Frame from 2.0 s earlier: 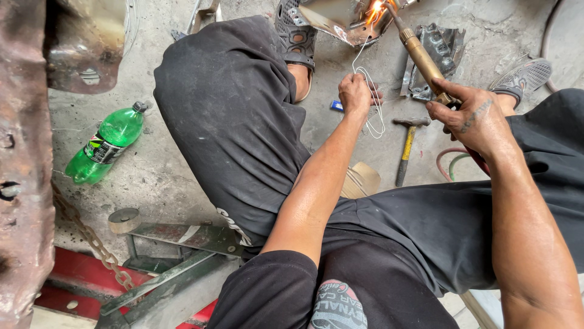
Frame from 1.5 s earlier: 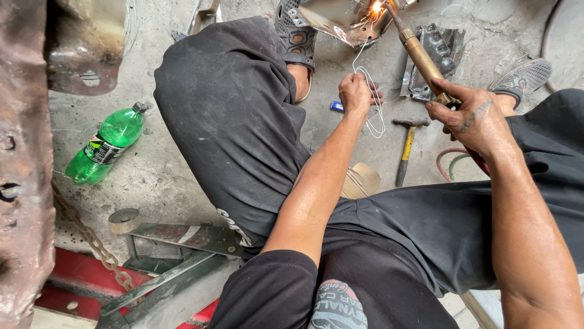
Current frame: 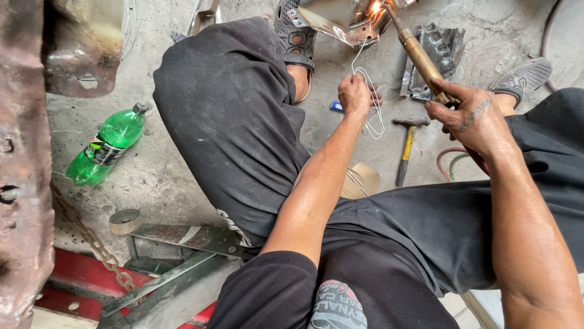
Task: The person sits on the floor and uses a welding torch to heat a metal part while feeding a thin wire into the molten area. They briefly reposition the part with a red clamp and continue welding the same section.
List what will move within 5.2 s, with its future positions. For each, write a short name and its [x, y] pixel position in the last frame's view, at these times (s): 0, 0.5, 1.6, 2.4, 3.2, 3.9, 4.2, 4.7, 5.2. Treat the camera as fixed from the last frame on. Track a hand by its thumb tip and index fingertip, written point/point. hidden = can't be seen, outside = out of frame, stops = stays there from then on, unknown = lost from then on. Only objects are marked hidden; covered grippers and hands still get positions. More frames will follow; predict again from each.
brass welding torch: [422, 60] [421, 60] [418, 55] [415, 55] [414, 53] [414, 51] stops
right hand: [427, 107]/[434, 81] [426, 108]/[432, 81] [424, 103]/[430, 76] [421, 102]/[428, 77] [420, 101]/[427, 74] [421, 99]/[428, 72] stops

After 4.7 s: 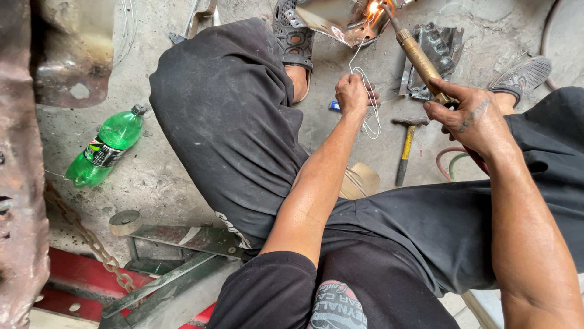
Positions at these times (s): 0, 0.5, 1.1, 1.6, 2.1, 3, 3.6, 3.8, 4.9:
brass welding torch: [420, 60] [419, 59] [415, 59] [414, 56] [415, 52] [414, 41] [415, 35] [414, 31] [416, 15]
looped thin filler wire: [365, 91] [365, 90] [362, 90] [361, 88] [361, 85] [359, 77] [359, 73] [359, 69] [358, 60]
left hand: [355, 74]/[363, 78] [356, 74]/[364, 77] [354, 73]/[361, 76] [353, 70]/[360, 73] [352, 67]/[360, 70] [349, 58]/[357, 60] [350, 54]/[357, 55] [349, 50]/[357, 52] [349, 40]/[356, 43]
right hand: [426, 108]/[432, 81] [426, 107]/[432, 81] [423, 107]/[427, 80] [422, 104]/[428, 77] [421, 102]/[429, 74] [421, 91]/[428, 63] [422, 85]/[430, 58] [422, 82]/[429, 54] [424, 67]/[431, 40]

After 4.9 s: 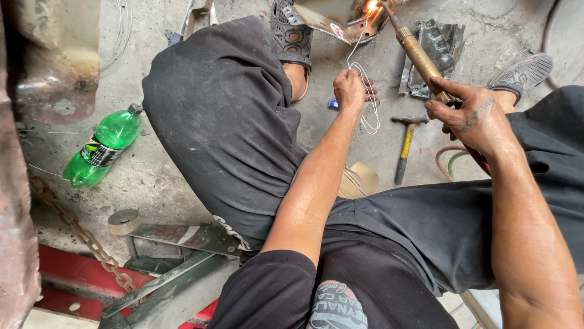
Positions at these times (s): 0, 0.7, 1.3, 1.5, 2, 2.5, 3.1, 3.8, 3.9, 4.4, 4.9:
brass welding torch: [420, 59] [420, 53] [417, 47] [418, 40] [420, 31] [420, 25] outside [560, 62] [566, 58] [557, 53] [556, 59]
looped thin filler wire: [363, 88] [362, 84] [360, 80] [361, 76] [361, 71] [361, 66] [360, 59] [372, 91] [367, 95] [369, 86] [381, 71]
left hand: [354, 69]/[362, 71] [354, 66]/[361, 68] [352, 62]/[359, 63] [352, 58]/[359, 60] [353, 52]/[360, 55] [352, 49]/[359, 49] [357, 36]/[364, 42] [374, 75]/[376, 78] [373, 76]/[373, 78] [380, 84]/[366, 69] [385, 78]/[380, 62]
right hand: [426, 107]/[433, 81] [426, 102]/[433, 75] [424, 95]/[430, 68] [424, 90]/[431, 63] [428, 81]/[434, 56] [429, 75]/[433, 49] [508, 52]/[527, 15] [544, 121]/[571, 84] [547, 115]/[579, 68] [536, 113]/[565, 69] [532, 115]/[563, 78]

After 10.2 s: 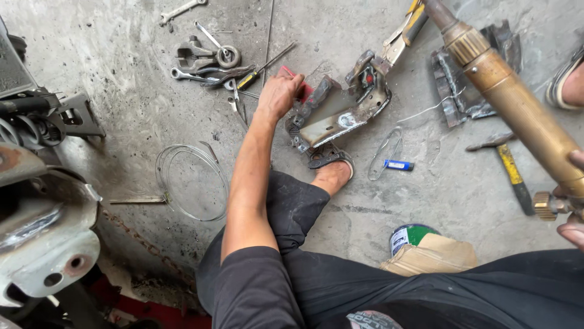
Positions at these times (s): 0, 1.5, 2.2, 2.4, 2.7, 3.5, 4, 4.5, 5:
brass welding torch: [520, 110] [574, 87] outside outside outside [467, 122] [421, 121] [427, 108] [421, 114]
looped thin filler wire: [387, 151] [387, 151] [395, 138] [396, 139] [424, 139] [364, 121] [376, 137] stops
red toothed clamp: [299, 87] [337, 148] stops
left hand: [297, 89]/[299, 80] [304, 103]/[305, 106] [391, 154]/[390, 151] [392, 157]/[389, 151] [397, 150]/[397, 143] [368, 134]/[390, 130] [383, 146]/[391, 140] stops
right hand: [549, 219]/[566, 168] [574, 184]/outside outside outside outside [521, 189]/[512, 126] [461, 175]/[449, 127] [482, 157]/[455, 110] [475, 162]/[448, 116]

